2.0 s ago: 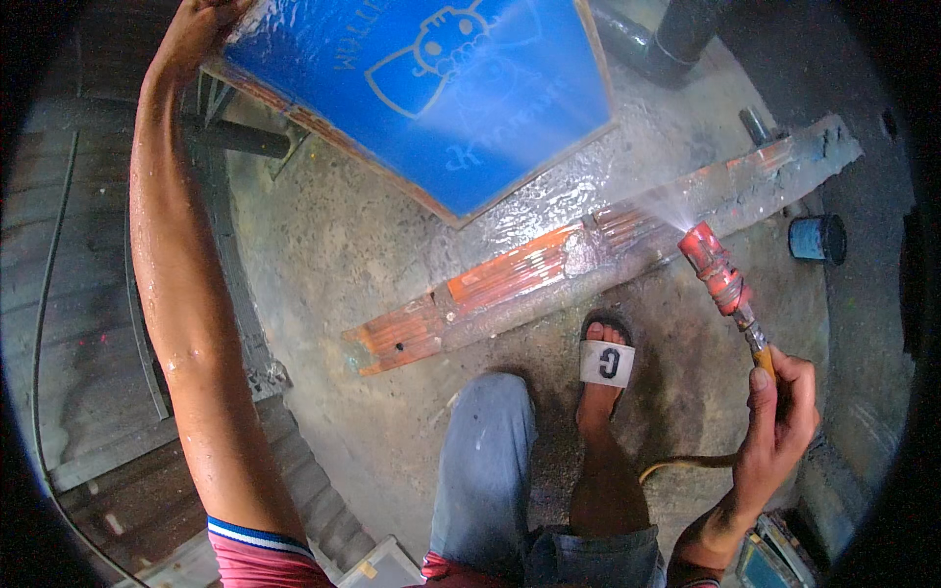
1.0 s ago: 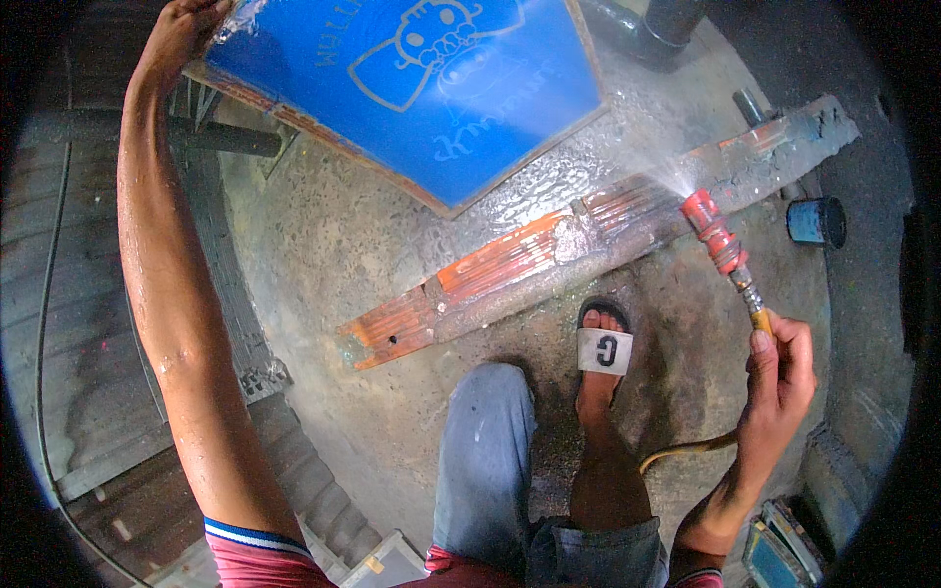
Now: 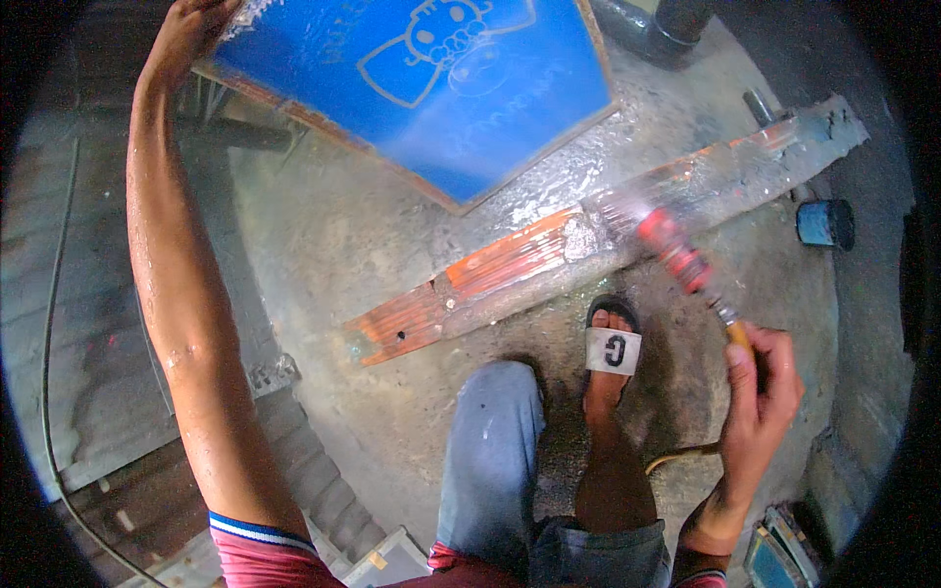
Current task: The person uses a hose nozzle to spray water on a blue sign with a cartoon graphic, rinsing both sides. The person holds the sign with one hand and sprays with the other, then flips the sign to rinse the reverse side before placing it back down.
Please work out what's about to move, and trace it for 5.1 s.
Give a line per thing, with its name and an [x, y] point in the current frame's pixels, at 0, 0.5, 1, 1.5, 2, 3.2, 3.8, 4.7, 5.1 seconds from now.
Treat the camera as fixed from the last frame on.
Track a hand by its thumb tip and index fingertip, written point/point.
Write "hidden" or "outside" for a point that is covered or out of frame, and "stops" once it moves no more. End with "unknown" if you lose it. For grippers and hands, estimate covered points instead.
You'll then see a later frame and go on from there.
red spray nozzle on yellow hose: [681, 256] [677, 264] [655, 268] [684, 257] [675, 242] [718, 207] [769, 202] [744, 209] [737, 193]
right hand: [739, 346]/[745, 336] [731, 365]/[739, 348] [711, 370]/[718, 355] [747, 341]/[749, 334] [742, 325]/[744, 324] [769, 291]/[769, 291] [811, 312]/[811, 300] [805, 290]/[808, 298] [795, 273]/[802, 279]

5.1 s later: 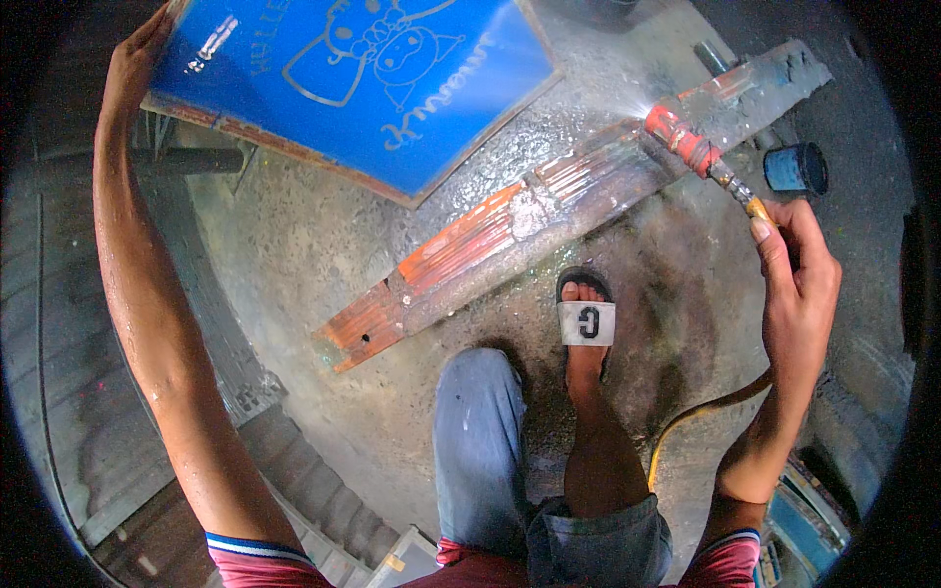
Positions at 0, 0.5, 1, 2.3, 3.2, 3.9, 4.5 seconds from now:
blue framed sign with cartoon graphic: [370, 38] [370, 41] [371, 39] [384, 75] [379, 83] [376, 34] [349, 58]
red spray nozzle on yellow hose: [688, 144] [687, 142] [683, 181] [553, 248] [670, 143] [692, 112] [770, 112]
left hand: [161, 25]/[168, 5] [164, 26]/[167, 8] [166, 23]/[171, 5] [183, 4]/outside [173, 10]/outside [187, 7]/[189, 3] [185, 42]/[179, 57]
right hand: [765, 222]/[773, 228] [765, 207]/[774, 216] [761, 257]/[771, 265] [660, 314]/[666, 308] [751, 218]/[758, 220] [773, 292]/[773, 267] [853, 191]/[857, 193]

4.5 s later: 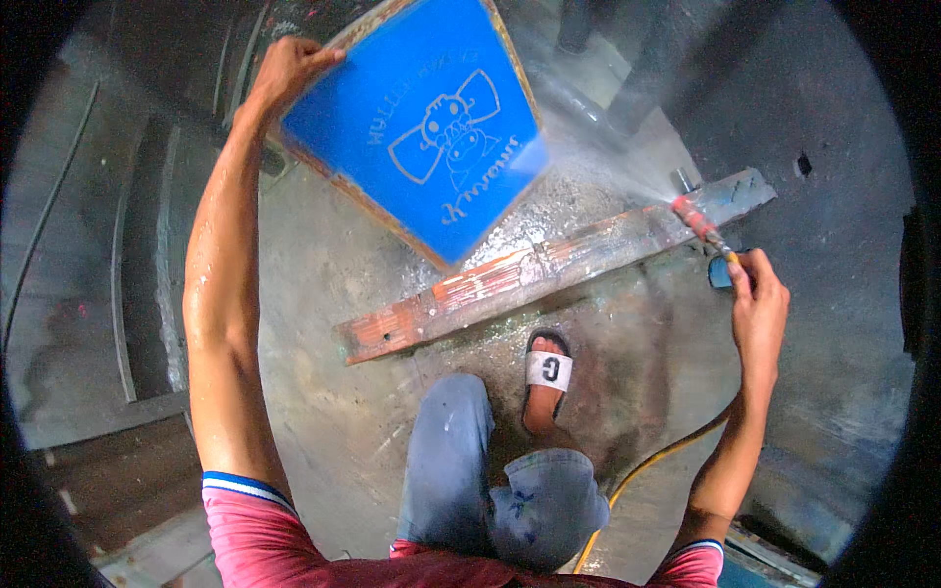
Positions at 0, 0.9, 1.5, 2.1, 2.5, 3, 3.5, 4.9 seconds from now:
blue framed sign with cartoon graphic: [444, 129] [424, 219] [422, 219] [458, 180] [72, 174] hidden hidden hidden
red spray nozzle on yellow hose: [695, 220] [675, 147] [558, 175] [678, 87] hidden hidden hidden hidden
left hand: [341, 54]/[320, 59] [430, 311]/[413, 284] [432, 305]/[410, 282] [413, 255]/[394, 234] [41, 379]/[54, 373] unknown
right hand: [747, 263]/[752, 265] [775, 151]/[792, 144] [662, 161]/[676, 141] [695, 74]/[705, 73] unknown

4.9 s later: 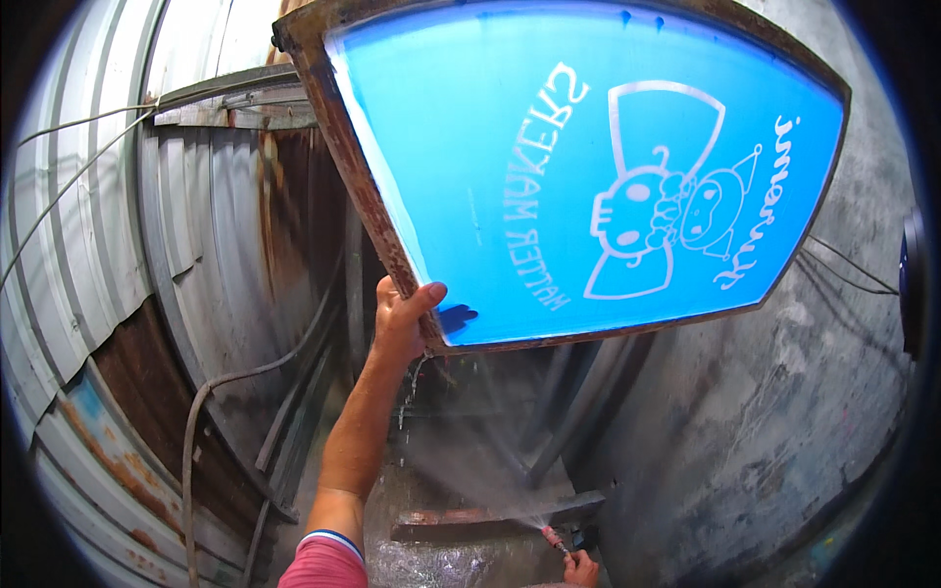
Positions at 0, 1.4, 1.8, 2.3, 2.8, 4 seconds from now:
blue framed sign with cartoon graphic: [632, 198] [648, 43] [647, 19] [636, 5] [652, 3] outside
left hand: [441, 284]/[450, 270] [442, 150]/[454, 151] [439, 118]/[451, 126] [412, 81]/[436, 95] [421, 61]/[448, 72] outside/[395, 6]

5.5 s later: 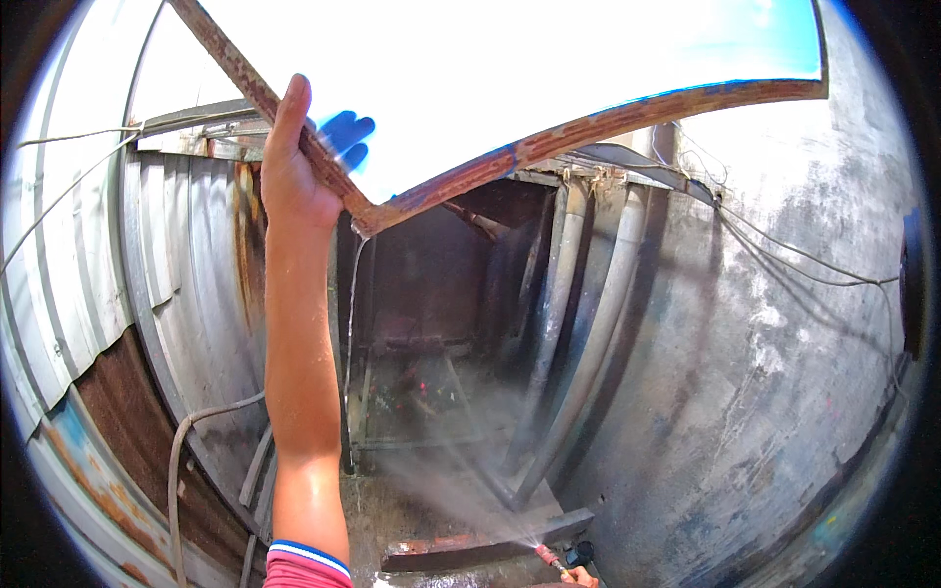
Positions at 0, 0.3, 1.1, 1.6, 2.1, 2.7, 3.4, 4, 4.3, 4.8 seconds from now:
blue framed sign with cartoon graphic: [515, 21] [492, 10] [453, 53] [391, 105] [379, 260] [414, 418] [365, 428] [354, 423] [350, 421] [374, 394]
red spray nozzle on yellow hose: [547, 556] [548, 556] [550, 557] [551, 560] [559, 565] [643, 540] [518, 516] [506, 507] [500, 498] [480, 487]
left hand: [297, 81]/[318, 98] [288, 129]/[311, 139] [290, 211]/[307, 213] [271, 254]/[289, 254] [284, 383]/[299, 363] [341, 456]/[338, 444] [317, 438]/[319, 435] [307, 421]/[315, 421] stops
right hand: [566, 571]/[567, 574] [562, 574]/[565, 573] [568, 576]/[570, 576] [568, 579]/[569, 578] [576, 583]/[580, 584] [660, 565]/[663, 555] [558, 531]/[557, 520] [543, 525]/[543, 510] [537, 519]/[536, 506] [519, 506]/[517, 493]

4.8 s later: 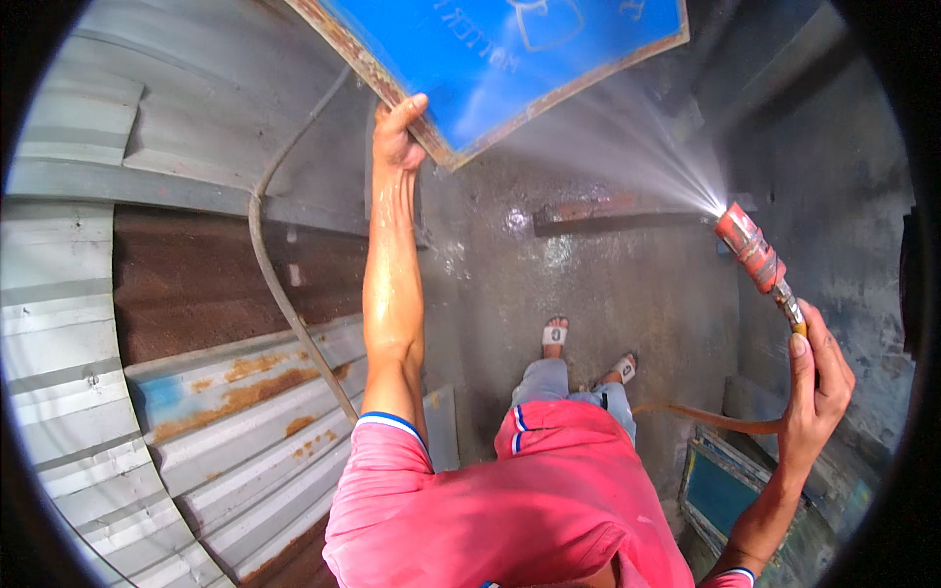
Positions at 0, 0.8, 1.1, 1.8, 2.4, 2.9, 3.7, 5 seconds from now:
blue framed sign with cartoon graphic: [515, 18] outside outside hidden hidden hidden hidden hidden
red spray nozzle on yellow hose: [754, 253] [775, 273] [770, 304] [768, 385] [772, 384] [779, 358] [783, 358] [781, 366]
left hand: [415, 99]/[414, 85] [340, 115]/[337, 98] [178, 186]/[180, 122] unknown
right hand: [804, 341]/[806, 306] [802, 315]/[802, 310] [779, 333]/[780, 328] [766, 420]/[769, 408] [767, 420]/[770, 409] [774, 394]/[779, 382] [781, 392]/[784, 381] [777, 400]/[780, 388]

